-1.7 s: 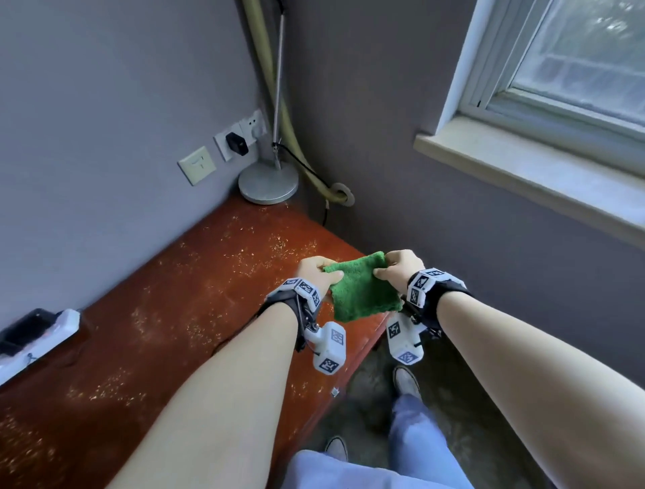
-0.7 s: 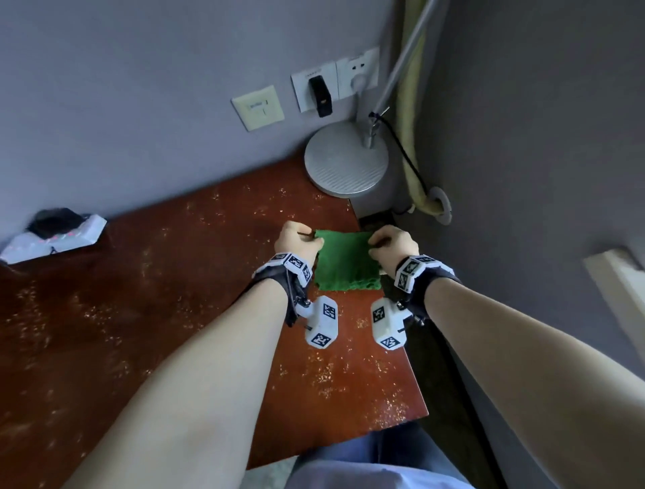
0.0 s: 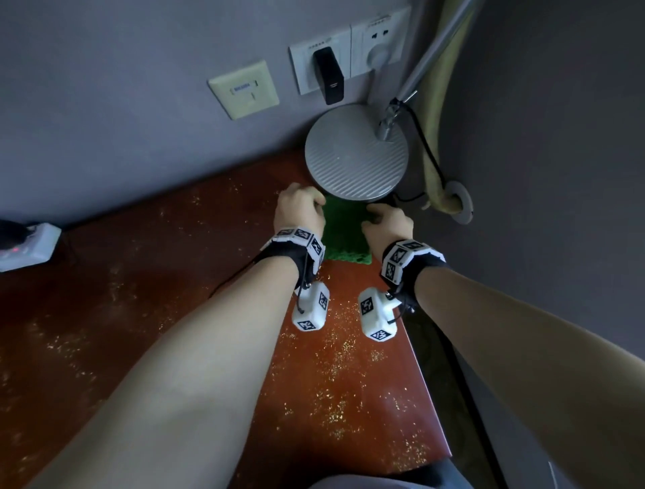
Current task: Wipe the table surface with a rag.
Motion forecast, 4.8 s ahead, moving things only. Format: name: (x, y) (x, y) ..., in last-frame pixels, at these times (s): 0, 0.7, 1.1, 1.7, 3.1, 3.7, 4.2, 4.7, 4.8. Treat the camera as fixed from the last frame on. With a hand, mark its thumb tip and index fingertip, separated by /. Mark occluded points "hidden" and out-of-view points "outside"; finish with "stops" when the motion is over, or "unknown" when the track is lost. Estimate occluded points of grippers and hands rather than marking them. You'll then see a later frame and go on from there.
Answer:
green rag: (347, 230) (350, 227) (354, 239) (351, 248) (287, 171) (247, 180) (272, 167) (261, 215) (269, 229)
left hand: (315, 206)/(323, 203) (340, 231)/(320, 196) (348, 254)/(325, 213) (361, 282)/(337, 243) (288, 188)/(283, 147) (249, 196)/(232, 169) (278, 184)/(270, 151) (272, 234)/(259, 202) (283, 248)/(267, 215)
right hand: (368, 222)/(368, 203) (364, 235)/(363, 217) (375, 251)/(369, 222) (377, 250)/(370, 219) (294, 187)/(300, 167) (249, 197)/(256, 166) (278, 185)/(292, 152) (272, 238)/(279, 201) (285, 252)/(285, 213)

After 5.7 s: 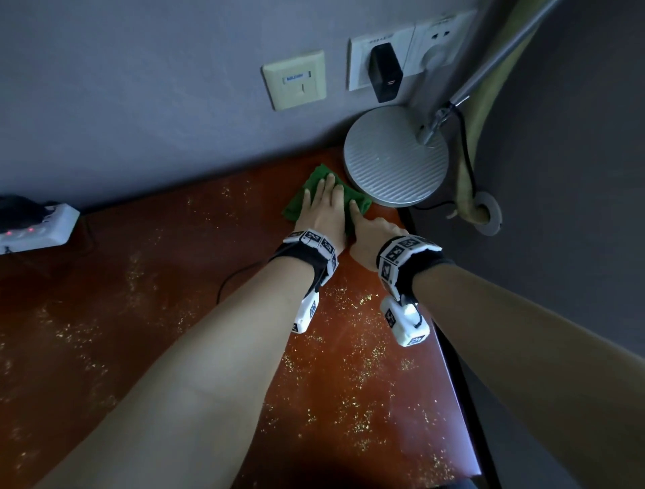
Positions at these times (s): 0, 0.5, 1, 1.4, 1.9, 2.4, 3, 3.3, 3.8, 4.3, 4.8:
green rag: (326, 199) (343, 251) (362, 266) (377, 337) (396, 355) (402, 404) (430, 455) (355, 462) (433, 459) (350, 486) (302, 475)
left hand: (340, 224)/(337, 184) (372, 276)/(356, 240) (394, 301)/(382, 257) (407, 374)/(399, 326) (427, 393)/(419, 343) (430, 446)/(425, 392) outside/(453, 446) outside/(374, 439) outside/(454, 445) outside/(366, 455) outside/(324, 450)
right hand: (354, 239)/(353, 196) (401, 285)/(387, 243) (432, 329)/(418, 288) (449, 374)/(431, 327) (466, 411)/(447, 365) (487, 457)/(463, 409) outside/(478, 480) (492, 486)/(476, 443) outside/(481, 452) outside/(467, 456) (414, 482)/(407, 433)

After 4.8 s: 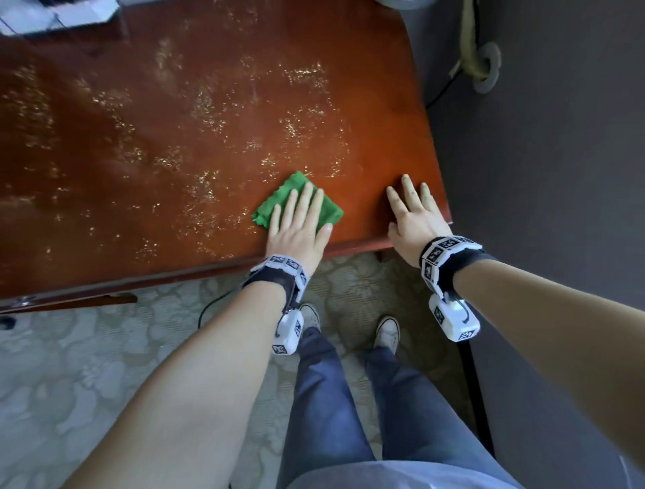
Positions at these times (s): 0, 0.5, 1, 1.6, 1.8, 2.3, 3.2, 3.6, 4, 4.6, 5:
green rag: (297, 207) (238, 193) (276, 155) (317, 135) (245, 109) (295, 81) (250, 31) (228, 0) outside outside (179, 43)
left hand: (327, 224)/(318, 192) (278, 205)/(256, 176) (302, 176)/(296, 144) (343, 153)/(337, 124) (271, 117)/(260, 93) (323, 97)/(315, 72) (275, 47)/(270, 20) (261, 6)/outside outside (274, 2)/outside (215, 51)/(195, 32)
right hand: (394, 222)/(393, 185) (370, 220)/(365, 183) (396, 172)/(396, 135) (383, 132)/(381, 98) (380, 122)/(373, 88) (365, 98)/(355, 56) (319, 24)/outside (324, 17)/outside (326, 20)/outside (327, 25)/outside (338, 49)/(335, 15)

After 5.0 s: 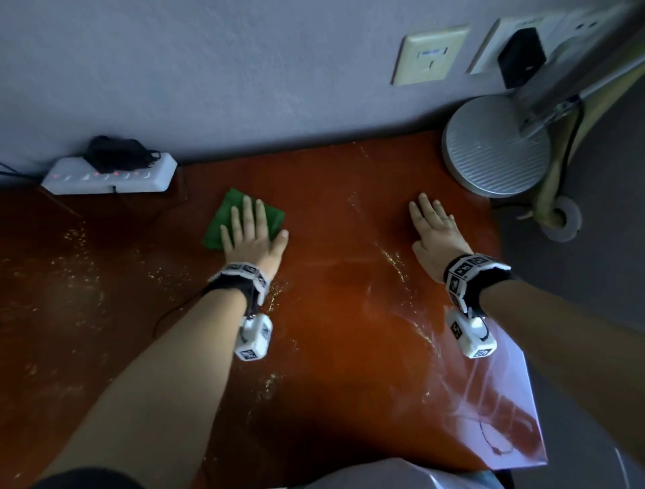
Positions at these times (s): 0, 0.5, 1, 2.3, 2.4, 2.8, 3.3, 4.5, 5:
green rag: (243, 222) (249, 283) (311, 355) (193, 449) (232, 459) (158, 459) (213, 429) (142, 304) (139, 258)
left hand: (282, 230)/(258, 203) (278, 298)/(268, 264) (346, 383)/(333, 338) (231, 470)/(214, 423) outside/(254, 440) (185, 470)/(180, 429) (246, 451)/(236, 406) (182, 306)/(156, 279) (168, 275)/(162, 242)
right hand: (418, 242)/(415, 201) (457, 326)/(452, 282) (471, 391)/(472, 346) outside/(353, 452) outside/(351, 454) outside/(350, 448) (309, 442)/(308, 400) (292, 306)/(289, 270) (280, 285)/(283, 252)

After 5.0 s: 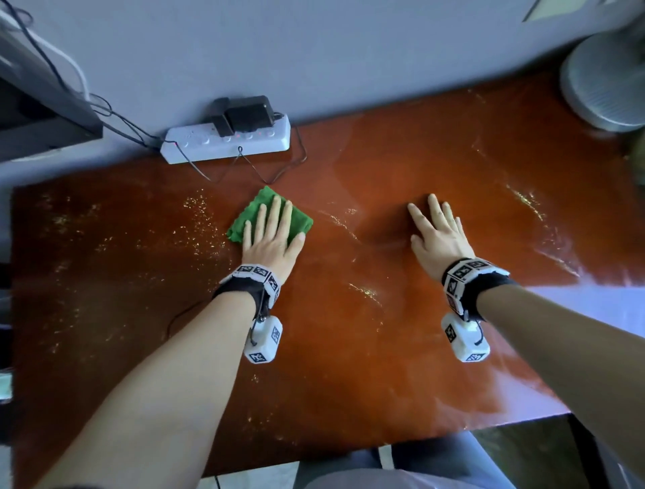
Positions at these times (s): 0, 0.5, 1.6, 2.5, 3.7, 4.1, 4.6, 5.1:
green rag: (269, 219) (326, 192) (337, 164) (409, 111) (473, 95) (377, 116) (398, 114) (413, 134)
left hand: (299, 234)/(287, 203) (364, 211)/(346, 181) (371, 184)/(354, 153) (443, 123)/(433, 98) (498, 112)/(498, 81) (399, 134)/(397, 99) (428, 132)/(418, 97) (450, 169)/(430, 132)
right hand: (417, 234)/(414, 201) (411, 201)/(407, 171) (412, 189)/(406, 160) (411, 191)/(404, 161) (524, 146)/(539, 126) (524, 151)/(538, 121) stops

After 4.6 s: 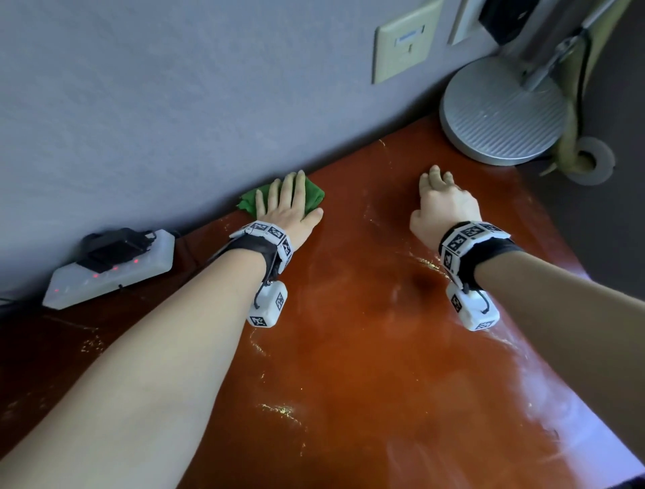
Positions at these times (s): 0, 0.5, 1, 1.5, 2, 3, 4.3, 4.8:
green rag: (281, 199) (294, 223) (302, 256) (292, 243) (259, 218) (195, 280) (156, 296) (149, 304)
thin black adapter cable: (161, 294) (161, 294) (161, 294) (161, 294) (161, 294) (120, 293) (72, 303) (87, 327)
left hand: (317, 209)/(299, 174) (340, 254)/(316, 212) (299, 275)/(289, 248) (158, 341)/(152, 316) (134, 325)/(144, 307) (106, 297)/(106, 294) (61, 312)/(73, 284) (59, 368)/(52, 333)
right hand: (422, 212)/(430, 173) (419, 209)/(427, 173) (364, 238)/(348, 201) (273, 291)/(271, 249) (239, 262)/(241, 217) (180, 341)/(178, 288) (131, 345)/(137, 293) (134, 340)/(141, 291)

